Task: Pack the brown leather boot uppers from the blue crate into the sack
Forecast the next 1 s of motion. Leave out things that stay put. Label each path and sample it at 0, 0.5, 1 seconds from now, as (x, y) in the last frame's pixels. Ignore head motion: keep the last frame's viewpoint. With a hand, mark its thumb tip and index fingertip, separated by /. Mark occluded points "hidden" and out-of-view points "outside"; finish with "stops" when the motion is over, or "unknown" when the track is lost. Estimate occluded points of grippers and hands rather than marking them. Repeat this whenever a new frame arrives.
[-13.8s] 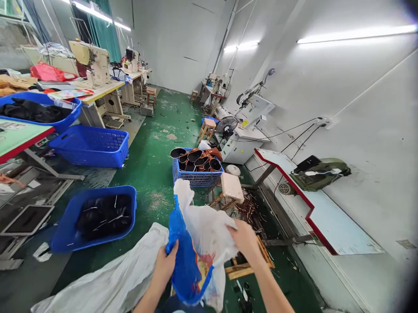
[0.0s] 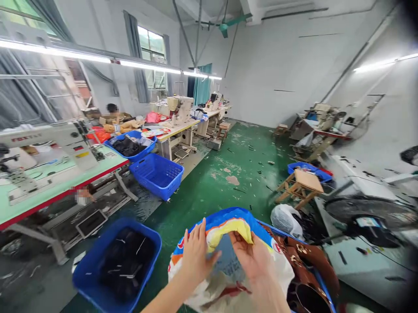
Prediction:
white and blue woven sack: (229, 261) (191, 244) (213, 243)
left hand: (212, 249)/(203, 224) (167, 200)/(163, 198) (208, 281)/(214, 253)

